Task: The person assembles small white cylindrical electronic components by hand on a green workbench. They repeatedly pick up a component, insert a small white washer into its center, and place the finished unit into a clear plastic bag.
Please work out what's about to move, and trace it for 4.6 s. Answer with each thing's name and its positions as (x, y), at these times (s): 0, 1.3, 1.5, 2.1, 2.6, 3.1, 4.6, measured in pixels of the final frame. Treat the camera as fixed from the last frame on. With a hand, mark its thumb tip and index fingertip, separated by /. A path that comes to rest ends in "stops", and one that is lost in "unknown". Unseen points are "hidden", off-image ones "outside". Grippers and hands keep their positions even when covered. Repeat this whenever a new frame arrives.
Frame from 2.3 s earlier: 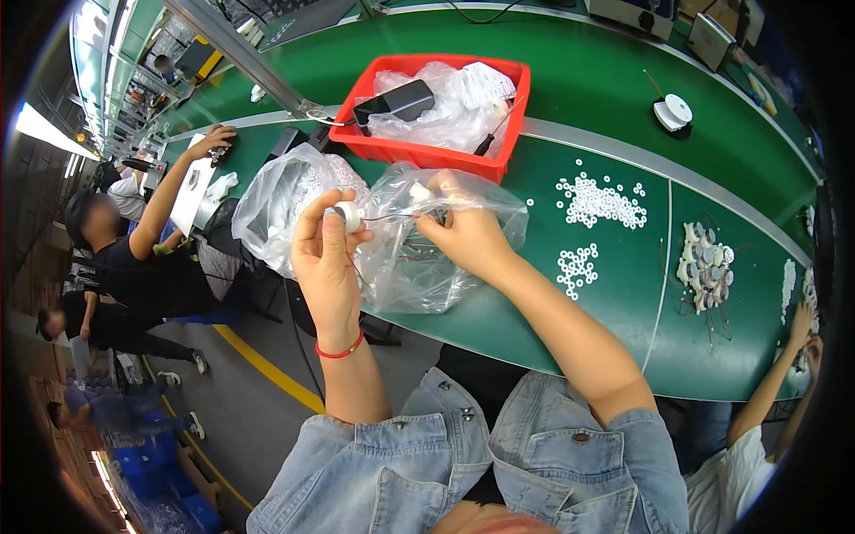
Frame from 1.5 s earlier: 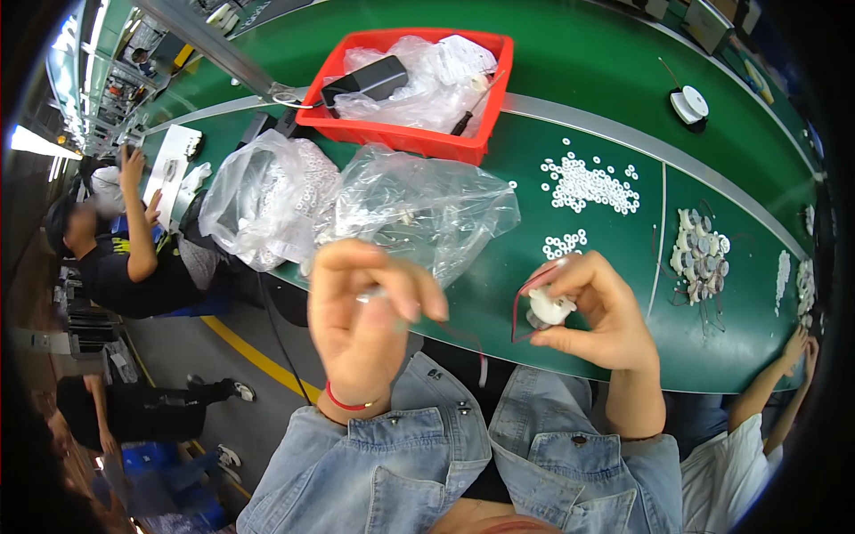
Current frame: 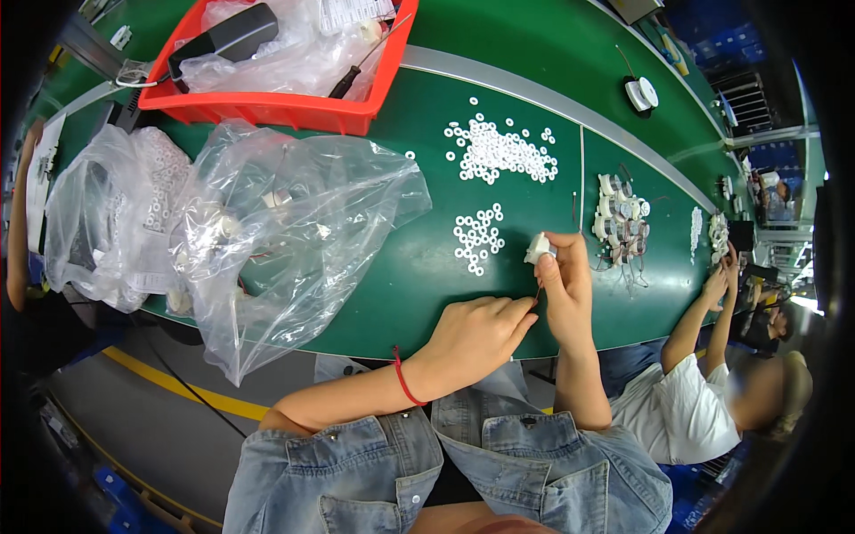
small white geared motor with wires: (541, 250) (525, 237) (525, 235) (513, 235) (508, 235) (517, 233) (518, 310)
left hand: (529, 319)/(528, 304) (531, 326)/(526, 313) (531, 326)/(526, 312) (532, 324)/(531, 310) (527, 319)/(528, 309) (527, 315)/(528, 299) (511, 320)/(531, 284)
right hand: (540, 255)/(542, 238) (521, 239)/(534, 228) (521, 240)/(534, 227) (519, 246)/(528, 229) (515, 248)/(521, 235) (517, 240)/(528, 230) (521, 322)/(512, 278)

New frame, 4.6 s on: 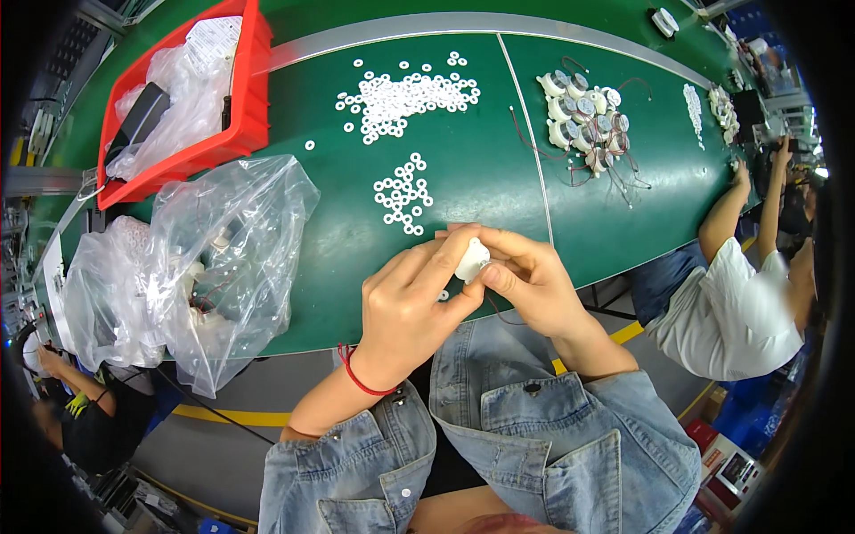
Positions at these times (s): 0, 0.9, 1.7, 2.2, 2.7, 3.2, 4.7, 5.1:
small white geared motor with wires: (472, 260) (496, 275) (456, 248) (428, 273) (456, 288) (466, 207) (457, 212) (455, 211)
small white washer: hidden hidden (470, 247) (462, 218) (455, 191) stops
left hand: (470, 272)/(471, 229) (475, 288)/(487, 261) (459, 262)/(449, 221) (445, 294)/(438, 252) (473, 311)/(463, 253) (492, 305)/(473, 267) (466, 296)/(455, 296) (468, 295)/(455, 297)
right hand: (478, 273)/(458, 226) (514, 285)/(469, 262) (468, 258)/(474, 241) (481, 217)/(467, 196) (468, 298)/(460, 255) (464, 217)/(476, 191) (457, 221)/(464, 196) (455, 221)/(459, 194)

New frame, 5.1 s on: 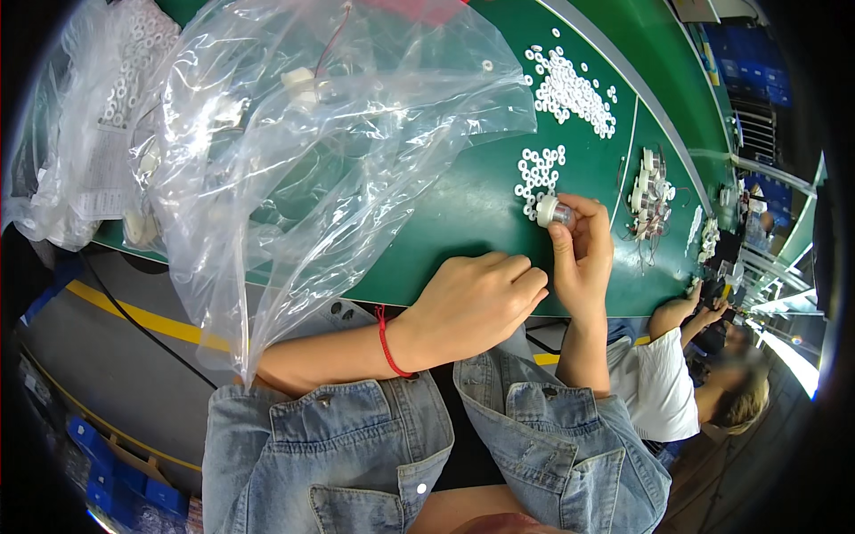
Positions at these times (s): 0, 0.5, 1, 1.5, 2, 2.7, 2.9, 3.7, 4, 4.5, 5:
small white geared motor with wires: (554, 212) (554, 209) (547, 209) (532, 201) (608, 208) (633, 197) stops
small white geared motor with wires: hidden hidden hidden hidden (514, 282) (572, 265) (580, 270) (581, 242) (567, 235) (558, 222) (550, 222)
left hand: (537, 293)/(525, 289) (536, 294)/(524, 291) (537, 292)/(527, 286) (532, 292)/(526, 288) (521, 240)/(538, 227) (544, 262)/(548, 209) (546, 289)/(552, 219) (540, 274)/(544, 261) (553, 293)/(548, 284) (550, 294)/(545, 287) (551, 296)/(542, 290)
right hand: (548, 220)/(561, 199) (547, 219)/(559, 200) (548, 227)/(561, 217) (539, 222)/(544, 206) (613, 214)/(623, 209) (522, 274)/(546, 234) (535, 279)/(562, 241) (553, 257)/(574, 220) (528, 245)/(560, 222) (538, 228)/(556, 206) (531, 231)/(557, 212)

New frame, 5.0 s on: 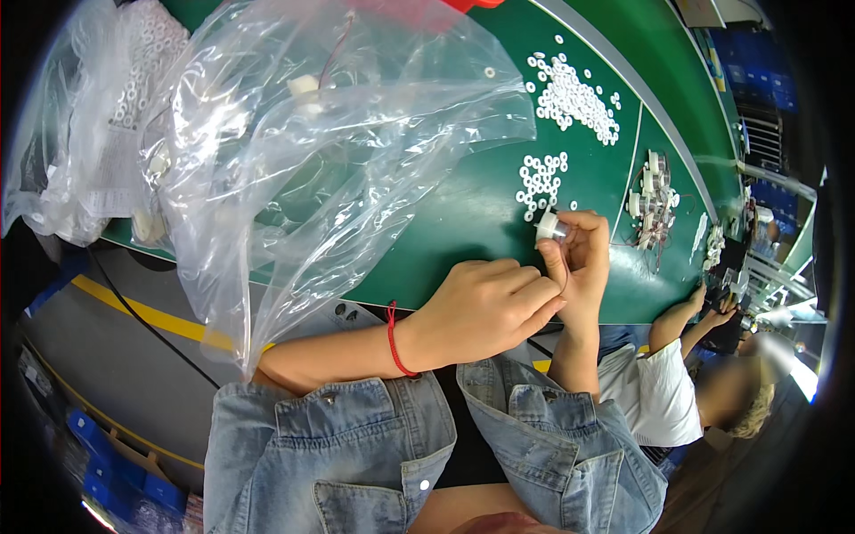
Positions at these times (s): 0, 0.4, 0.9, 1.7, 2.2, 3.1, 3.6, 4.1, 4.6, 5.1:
small white geared motor with wires: (552, 228) (553, 228) (559, 225) (558, 231) (549, 224) (641, 184) stops
small white geared motor with wires: (307, 89) (307, 89) (307, 89) (307, 89) (307, 89) (312, 104) (294, 183) (194, 161) (254, 130) (508, 296)
small white geared motor with wires: hidden hidden hidden hidden hidden hidden hidden hidden (465, 203) (609, 265)
left hand: (552, 302)/(542, 296) (556, 303)/(540, 299) (559, 301)/(538, 300) (558, 296)/(541, 292) (552, 302)/(535, 299) (313, 122)/(310, 103) (312, 193)/(298, 144) (213, 166)/(191, 138) (276, 136)/(278, 101) (554, 284)/(561, 268)
right hand: (533, 237)/(560, 218) (537, 234)/(563, 219) (540, 227)/(566, 220) (537, 220)/(566, 233) (527, 220)/(560, 224) (635, 210)/(652, 173) (388, 207)/(382, 199) (247, 140)/(241, 113) (433, 236)/(456, 171) (606, 282)/(597, 232)

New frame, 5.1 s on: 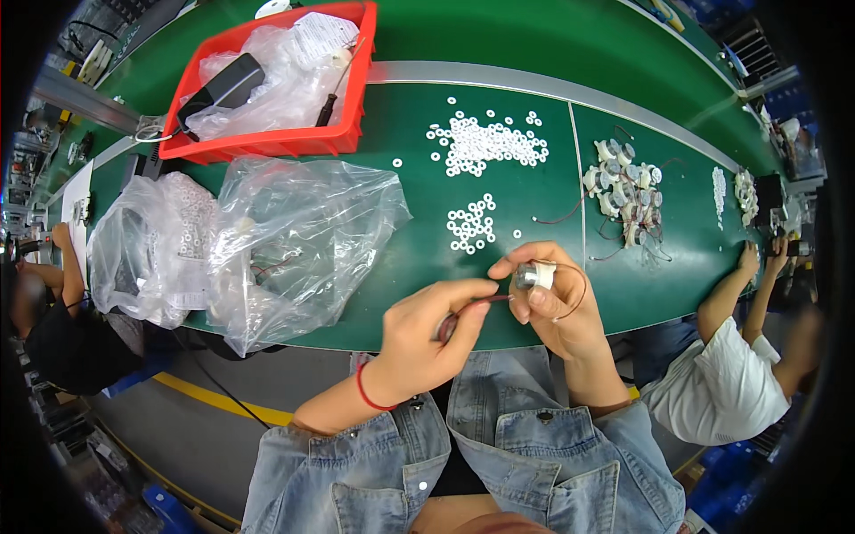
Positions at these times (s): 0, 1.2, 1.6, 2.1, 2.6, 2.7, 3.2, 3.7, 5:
small white geared motor with wires: (536, 275) (530, 256) (519, 249) (519, 254) (508, 257) (509, 250) stops
left hand: (481, 307)/(481, 292) (530, 328)/(533, 312) (523, 319)/(523, 308) (526, 317)/(522, 311) (527, 315)/(526, 308) (528, 316)/(526, 308) (535, 318)/(523, 317) (534, 318)/(519, 318) (535, 320)/(520, 323)
right hand: (534, 291)/(519, 251) (524, 266)/(535, 247) (528, 247)/(522, 230) (539, 252)/(529, 231) (504, 268)/(512, 236) (508, 261)/(514, 232) (517, 258)/(521, 233) (518, 257)/(521, 231) (517, 259)/(508, 235)

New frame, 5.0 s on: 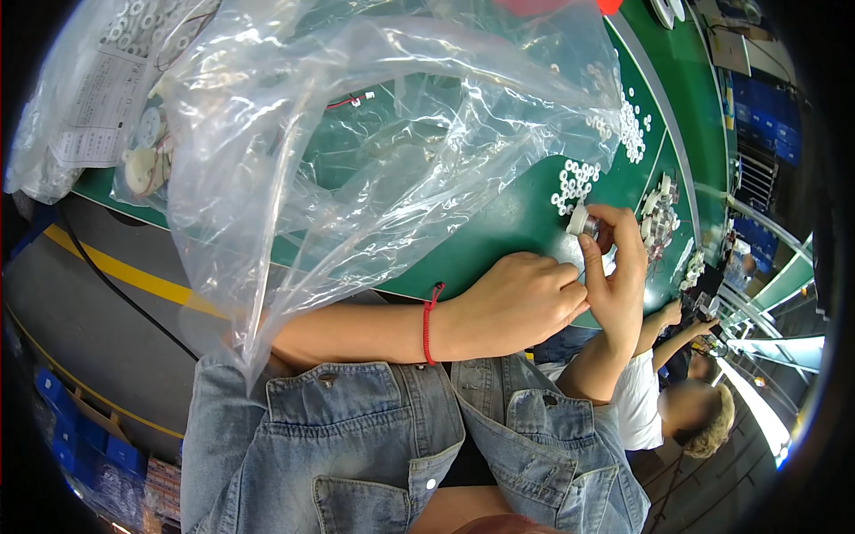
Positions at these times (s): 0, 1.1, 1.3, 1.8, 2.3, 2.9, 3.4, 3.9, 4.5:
small white geared motor with wires: hidden hidden hidden (549, 276) (568, 285) (563, 250) (552, 252) (570, 244) (580, 220)
small white geared motor with wires: (583, 223) (576, 217) (612, 237) (653, 217) stops
left hand: (576, 307)/(558, 301) (577, 310)/(572, 299) (584, 316)/(599, 271) (556, 210)/(585, 231) (596, 298)/(602, 237) (538, 300)/(526, 291) (529, 296)/(517, 286) (543, 295)/(535, 281) (551, 298)/(541, 283)
right hand: (584, 239)/(593, 214) (588, 241)/(584, 219) (612, 249)/(622, 231) (647, 233)/(662, 212) (534, 295)/(573, 264) (550, 265)/(573, 248) (541, 264)/(552, 244) (574, 249)/(580, 225) (585, 216)/(588, 207)

